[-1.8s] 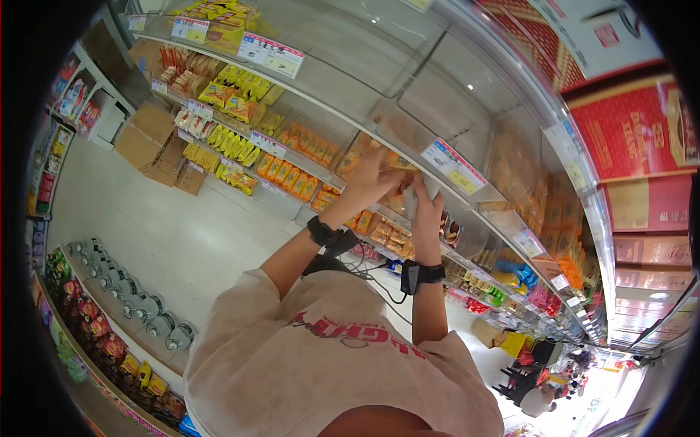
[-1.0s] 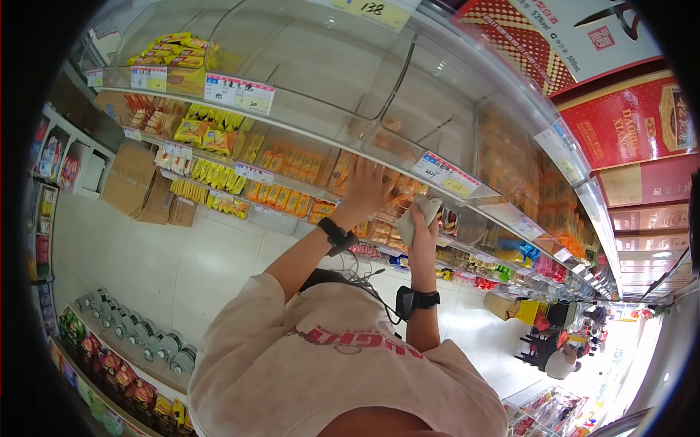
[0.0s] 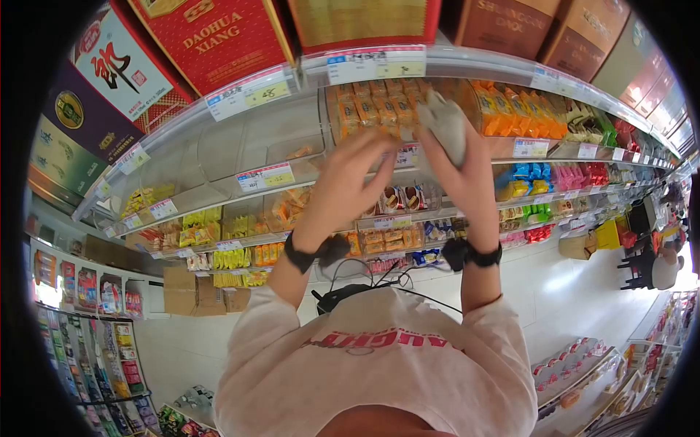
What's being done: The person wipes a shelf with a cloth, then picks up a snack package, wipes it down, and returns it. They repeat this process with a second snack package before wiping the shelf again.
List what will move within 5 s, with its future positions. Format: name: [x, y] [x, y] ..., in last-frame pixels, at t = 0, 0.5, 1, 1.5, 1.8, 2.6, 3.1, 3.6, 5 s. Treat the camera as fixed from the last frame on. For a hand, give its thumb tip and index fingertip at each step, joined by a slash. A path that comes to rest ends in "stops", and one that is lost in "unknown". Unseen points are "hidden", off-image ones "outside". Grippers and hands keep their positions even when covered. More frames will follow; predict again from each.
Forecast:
grey cloth: [444, 125] [411, 99] [410, 100] [407, 106] [408, 109] [414, 101] [428, 98] [467, 146] [299, 201]
orange snack in clear wrapper: hidden hidden hidden hidden hidden [393, 118] [403, 117] [416, 138] [297, 202]
left hand: [389, 155]/[395, 147] [408, 126]/[395, 126] [403, 129]/[397, 119] [396, 128]/[392, 115] [391, 123]/[389, 109] [409, 128]/[398, 109] [417, 132]/[399, 119] [414, 155]/[414, 117] [306, 226]/[285, 185]
right hand: [425, 137]/[431, 117] [409, 112]/[422, 104] [410, 114]/[421, 111] [405, 122]/[412, 110] [401, 127]/[403, 110] [407, 115]/[419, 109] [416, 110]/[421, 85] [434, 145]/[446, 132] [289, 217]/[294, 173]

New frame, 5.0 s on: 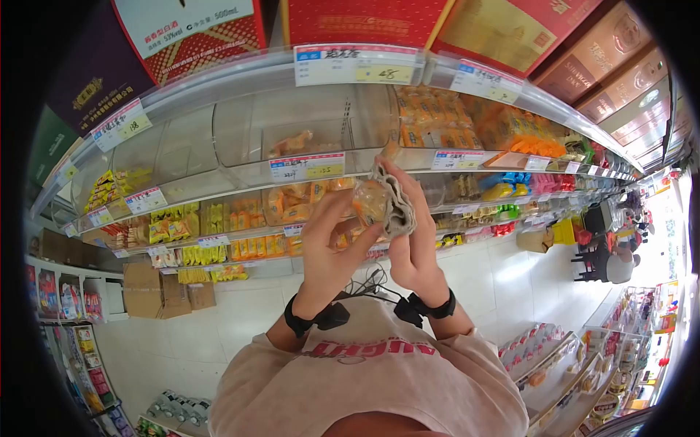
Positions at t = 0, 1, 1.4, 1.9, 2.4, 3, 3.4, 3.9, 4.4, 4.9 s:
grey cloth: [396, 205] [486, 230] [486, 245] [483, 246] [481, 247] [488, 255] [479, 253] [469, 255] [466, 247] [455, 237]
orange snack in clear wrapper: [370, 202] [444, 237] [478, 250] [487, 273] [456, 249] [456, 248] [451, 246] [442, 244] [434, 237] [437, 227]
left hand: [378, 229]/[357, 182] [458, 257]/[457, 219] [485, 258]/[484, 234] [501, 290]/[505, 262] [464, 268]/[455, 223] [446, 257]/[441, 227] [443, 252]/[438, 225] [438, 249]/[435, 220] [422, 243]/[421, 215] [430, 242]/[427, 219]
right hand: [379, 223]/[391, 173] [489, 234]/[481, 211] [493, 251]/[467, 241] [485, 251]/[463, 264] [478, 244]/[461, 233] [480, 251]/[467, 244] [472, 247]/[464, 241] [459, 255]/[451, 243] [458, 250]/[449, 237] [443, 249]/[444, 216]

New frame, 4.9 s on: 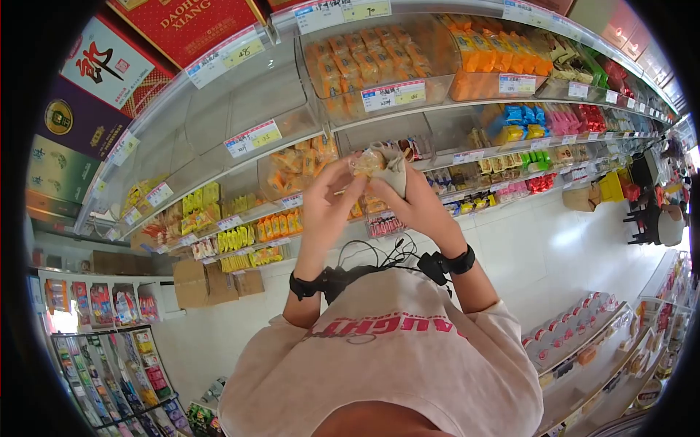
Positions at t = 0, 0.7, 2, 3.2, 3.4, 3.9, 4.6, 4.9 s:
grey cloth: [390, 172] [397, 196] [425, 174] [413, 194] [410, 186] [388, 179] [327, 197] [311, 199]
orange snack in clear wrapper: [367, 164] [366, 179] [399, 164] [382, 174] [366, 175] [305, 177] [313, 222] [297, 181]
left hand: [362, 181]/[357, 158] [349, 174]/[351, 165] [387, 188]/[376, 155] [377, 177]/[375, 154] [358, 178]/[355, 155] [299, 180]/[296, 160] [306, 220]/[302, 188] [300, 199]/[303, 185]
right hand: [372, 185]/[377, 152] [383, 211]/[395, 184] [400, 177]/[396, 173] [391, 206]/[403, 187] [387, 192]/[391, 188] [369, 177]/[366, 171] [315, 193]/[311, 194] [302, 201]/[298, 170]

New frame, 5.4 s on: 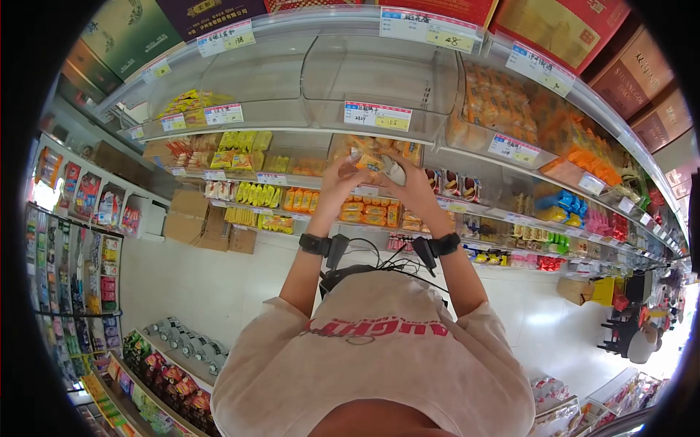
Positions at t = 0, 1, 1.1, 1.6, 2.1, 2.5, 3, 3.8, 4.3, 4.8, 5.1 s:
grey cloth: [395, 172] [436, 201] [450, 206] [540, 120] [506, 98] [508, 103] [513, 103] [549, 191] [529, 199] [545, 187] [497, 189]
orange snack in clear wrapper: hidden hidden hidden hidden hidden hidden hidden [509, 181] [495, 192] [481, 199] [481, 195]
left hand: [366, 170]/[362, 160] [384, 169]/[379, 150] [393, 168]/[391, 150] [499, 131]/[511, 121] [497, 122]/[491, 93] [500, 126]/[497, 104] [499, 121]/[512, 94] [504, 184]/[504, 156] [484, 199]/[493, 173] [478, 180]/[481, 175] [481, 181]/[486, 174]
right hand: [383, 181]/[387, 153] [433, 204]/[433, 196] [441, 213]/[441, 202] [530, 122]/[536, 111] [504, 103]/[510, 114] [503, 110]/[505, 119] [499, 114]/[503, 119] [519, 197]/[529, 168] [510, 193]/[522, 178] [530, 184]/[536, 167] [485, 190]/[484, 178]

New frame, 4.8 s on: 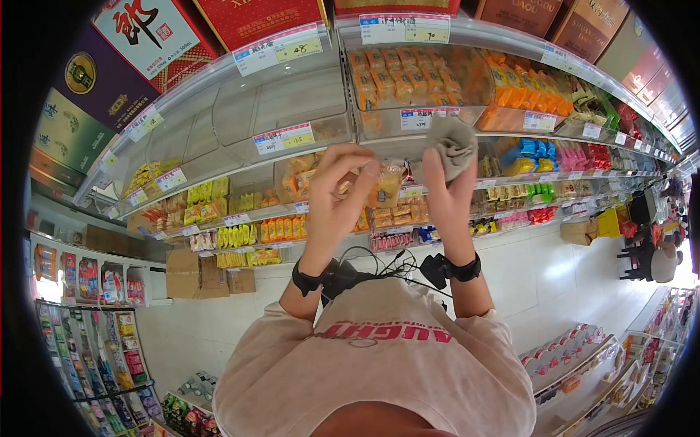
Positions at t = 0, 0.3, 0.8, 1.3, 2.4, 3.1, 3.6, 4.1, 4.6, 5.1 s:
grey cloth: [452, 145] [401, 167] [398, 170] [400, 192] [415, 196] [430, 192] [416, 185] [409, 184] [410, 180] [400, 188]
orange snack in clear wrapper: [385, 184] [383, 180] [379, 174] [357, 173] [375, 183] [380, 192] [382, 189] [376, 170] [393, 162] [391, 157]
left hand: [374, 167]/[378, 159] [380, 166]/[382, 157] [375, 163]/[373, 156] [327, 159]/[332, 152] [356, 170]/[359, 165] [365, 184]/[368, 167] [374, 182]/[369, 166] [383, 183]/[371, 155] [386, 185]/[376, 157] [381, 179]/[373, 154]
right hand: [430, 150]/[436, 128] [387, 173]/[386, 161] [382, 177]/[390, 150] [377, 207]/[378, 193] [391, 205]/[394, 190] [413, 197]/[407, 193] [412, 170]/[402, 175] [411, 166]/[402, 166] [424, 161]/[405, 156] [403, 166]/[390, 167]

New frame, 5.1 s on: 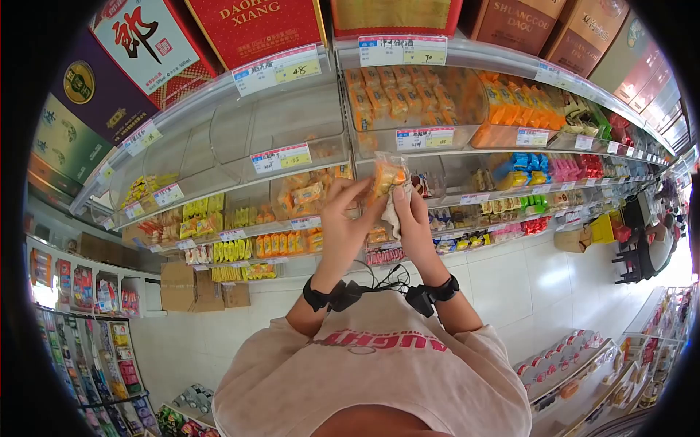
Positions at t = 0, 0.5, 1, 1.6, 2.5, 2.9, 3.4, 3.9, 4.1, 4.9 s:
grey cloth: [396, 208] [414, 205] [416, 228] [464, 192] [418, 222] [431, 222] [430, 204] [412, 215] [396, 226] [326, 181]
orange snack in clear wrapper: [387, 178] [373, 189] [380, 202] [382, 197] [386, 215] [387, 216] [414, 185] [398, 199] [381, 201] [292, 191]
left hand: [377, 200]/[369, 175] [351, 180]/[364, 175] [360, 188]/[371, 184] [376, 205]/[367, 180] [392, 225]/[389, 198] [374, 210]/[376, 192] [401, 215]/[397, 192] [392, 204]/[397, 195] [371, 194]/[378, 186] [298, 187]/[292, 186]
right hand: [399, 187]/[386, 188] [406, 198]/[402, 194] [402, 222]/[400, 222] [478, 181]/[469, 170] [399, 235]/[406, 211] [410, 220]/[418, 211] [434, 186]/[409, 168] [395, 218]/[395, 206] [377, 228]/[381, 209] [316, 179]/[325, 166]

